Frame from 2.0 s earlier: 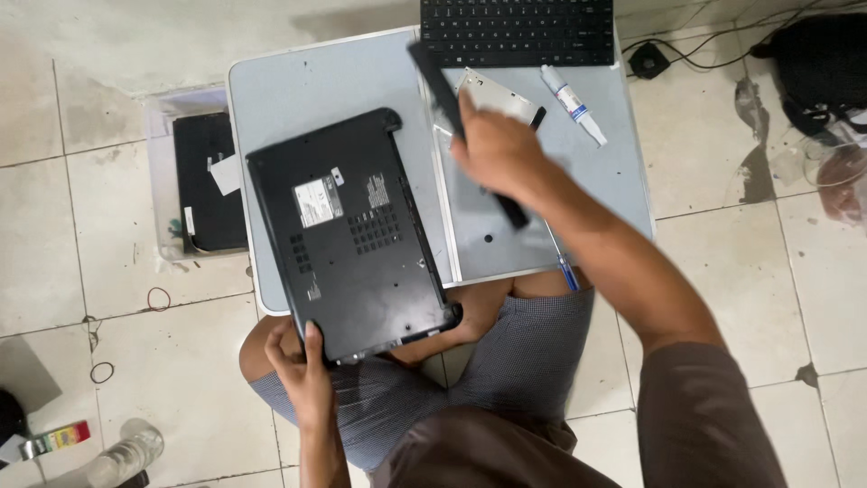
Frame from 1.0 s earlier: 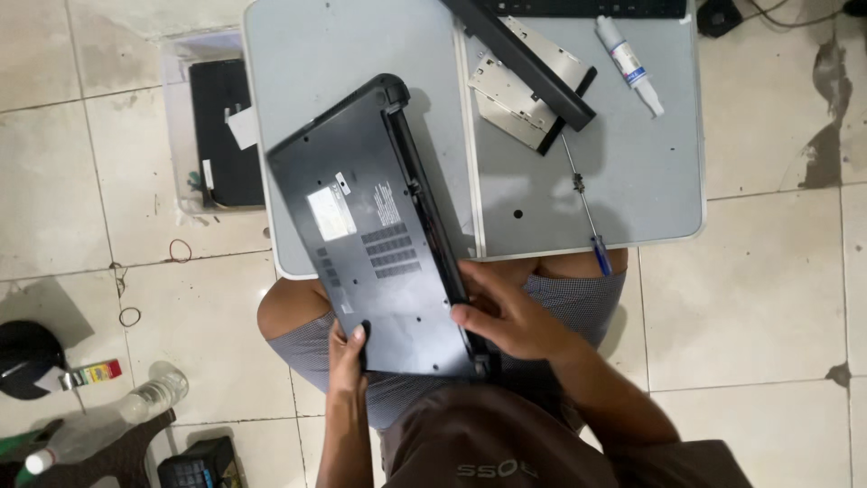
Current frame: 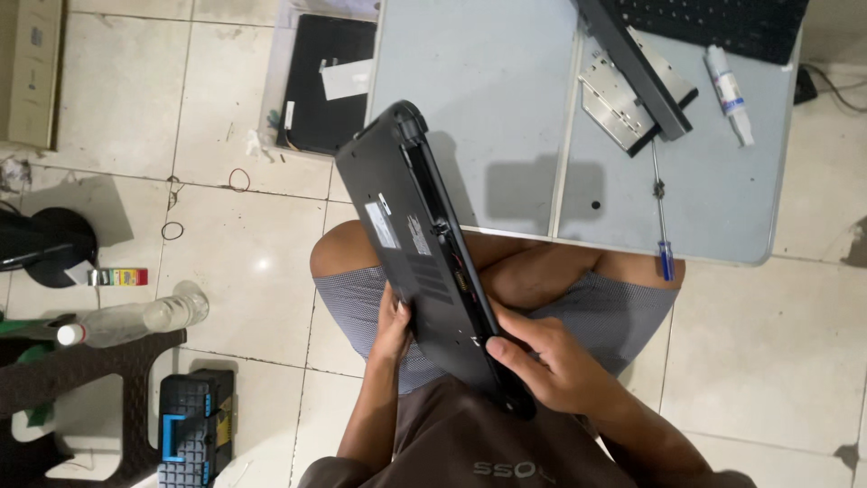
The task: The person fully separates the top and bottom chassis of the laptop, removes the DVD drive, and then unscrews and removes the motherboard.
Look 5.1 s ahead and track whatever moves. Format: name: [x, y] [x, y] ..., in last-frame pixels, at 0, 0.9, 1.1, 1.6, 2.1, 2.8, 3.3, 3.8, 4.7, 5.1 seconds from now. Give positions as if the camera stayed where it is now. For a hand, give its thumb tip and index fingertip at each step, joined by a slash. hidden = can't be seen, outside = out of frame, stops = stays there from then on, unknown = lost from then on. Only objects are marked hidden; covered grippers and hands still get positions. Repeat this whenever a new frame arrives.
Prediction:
black laptop bottom cover: [420, 258] [376, 327] [392, 318] [500, 201] [507, 149] [482, 135] [477, 142] [484, 147] stops
laptop top chassis with motherboard: [458, 255] [398, 319] [416, 312] [554, 184] [545, 147] [517, 132] [514, 138] [526, 142] [530, 151] [531, 147]
left hand: [403, 314]/[409, 274] [374, 292]/[290, 217] [386, 283]/[332, 205] [514, 89]/outside [532, 69]/outside [515, 72]/outside [503, 79]/outside [526, 74]/outside [535, 51]/outside [537, 60]/outside
right hand: [492, 349]/[467, 299] [442, 396]/[425, 349] [457, 386]/[438, 342] [587, 320]/[565, 246] [547, 252]/[538, 203] [508, 30]/outside [498, 47]/outside [518, 39]/outside [530, 70]/outside [526, 73]/outside

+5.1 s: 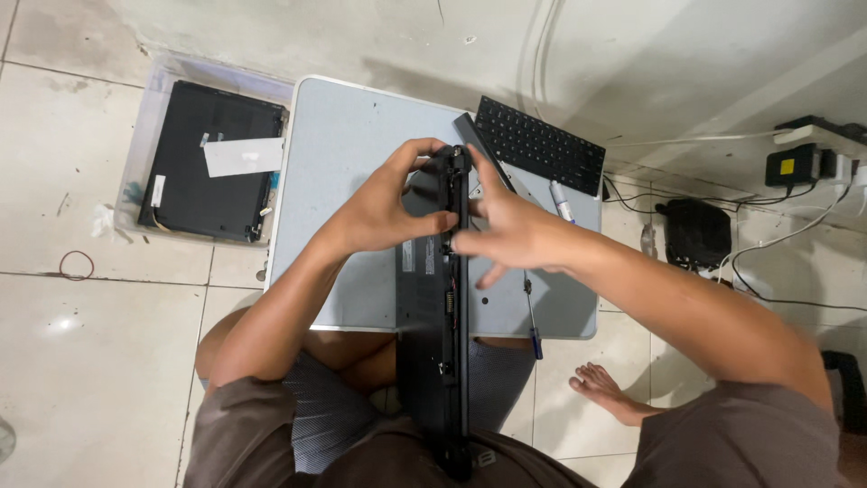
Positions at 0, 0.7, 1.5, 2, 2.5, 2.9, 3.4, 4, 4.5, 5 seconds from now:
black laptop bottom cover: [424, 301] [420, 301] [408, 308] [410, 308] [412, 309] [410, 311] [426, 308] [274, 337] [81, 456] [281, 228]
laptop top chassis with motherboard: [459, 301] [458, 303] [451, 305] [458, 304] [462, 303] [466, 305] [492, 301] [469, 301] [509, 201] [614, 238]
left hand: [460, 230]/[453, 157] [456, 229]/[449, 155] [450, 232]/[445, 157] [453, 231]/[451, 156] [454, 229]/[455, 159] [450, 225]/[462, 161] [463, 197]/[474, 161] [214, 212]/[173, 182] outside [74, 286]/[60, 291]
right hand: [461, 258]/[469, 158] [453, 288]/[456, 186] [442, 284]/[454, 217] [453, 340]/[458, 252] [453, 349]/[456, 276] [456, 347]/[458, 266] [491, 335]/[479, 267] [526, 320]/[511, 280] [587, 243]/[570, 199] [694, 295]/[686, 237]

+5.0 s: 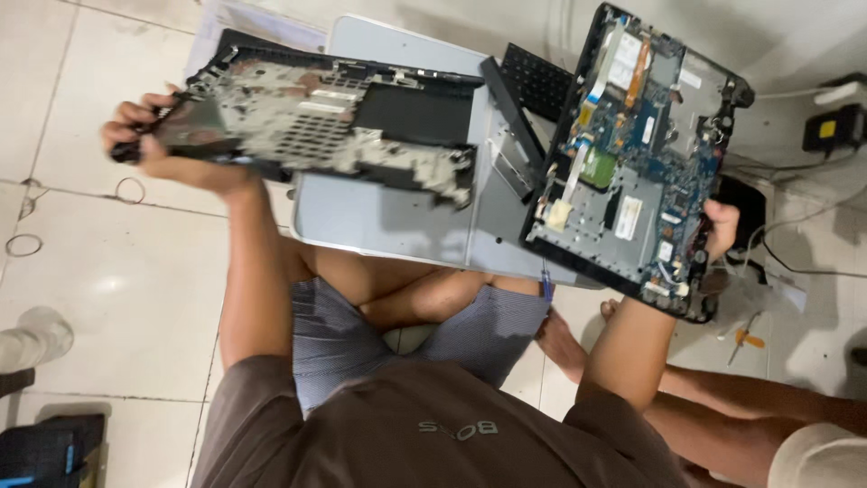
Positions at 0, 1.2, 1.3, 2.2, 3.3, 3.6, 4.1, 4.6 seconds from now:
black laptop bottom cover: [322, 119] [411, 124] [414, 125] [413, 125] [420, 110] [422, 111] [425, 115] [426, 119]
laptop top chassis with motherboard: [637, 163] [538, 208] [535, 217] [524, 178] [542, 211] [532, 224] [542, 229] [548, 236]
left hand: [151, 140]/[140, 145] [351, 176]/[330, 141] [356, 177]/[334, 144] [418, 213]/[411, 213] [351, 161]/[348, 165] [368, 165]/[359, 167] [333, 155]/[327, 162] [340, 170]/[330, 178]
right hand: [715, 214]/[711, 159] [598, 238]/[580, 204] [603, 238]/[595, 190] [581, 206]/[573, 181] [587, 255]/[587, 221] [594, 257]/[586, 225] [597, 268]/[587, 236] [607, 278]/[597, 251]

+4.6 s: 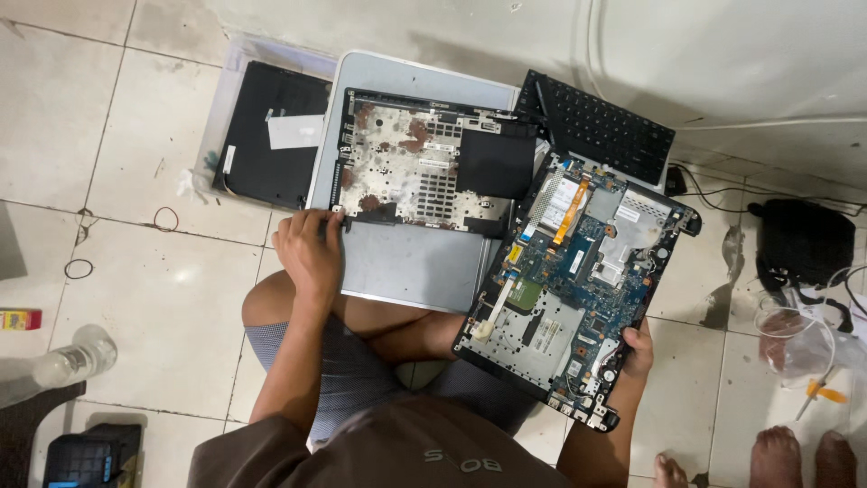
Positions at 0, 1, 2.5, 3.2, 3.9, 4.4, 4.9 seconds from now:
black laptop bottom cover: [433, 165] [419, 162] [382, 155] [375, 165] [344, 167] [330, 174] [330, 174]
laptop top chassis with motherboard: [572, 282] [477, 243] [444, 251] [441, 253] [424, 219] [416, 220] [416, 220]
left hand: [343, 221]/[333, 229] [343, 202]/[336, 206] [315, 184]/[309, 184] [296, 193]/[294, 196] [296, 204]/[296, 210] [387, 269]/[382, 268] [518, 281]/[523, 282]
right hand: [637, 335]/[627, 303] [530, 282]/[531, 253] [485, 262]/[494, 248] [486, 264]/[490, 252] [475, 224]/[492, 204] [532, 248]/[533, 235] outside

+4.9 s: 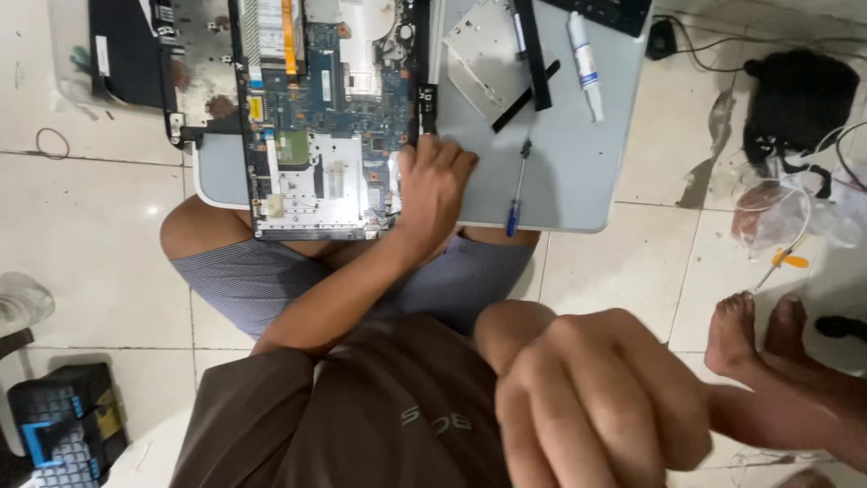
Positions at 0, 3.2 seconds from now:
left hand: [464, 168]/[471, 168] [269, 285]/[185, 289]
right hand: [767, 428]/[675, 468] [503, 328]/[515, 314]

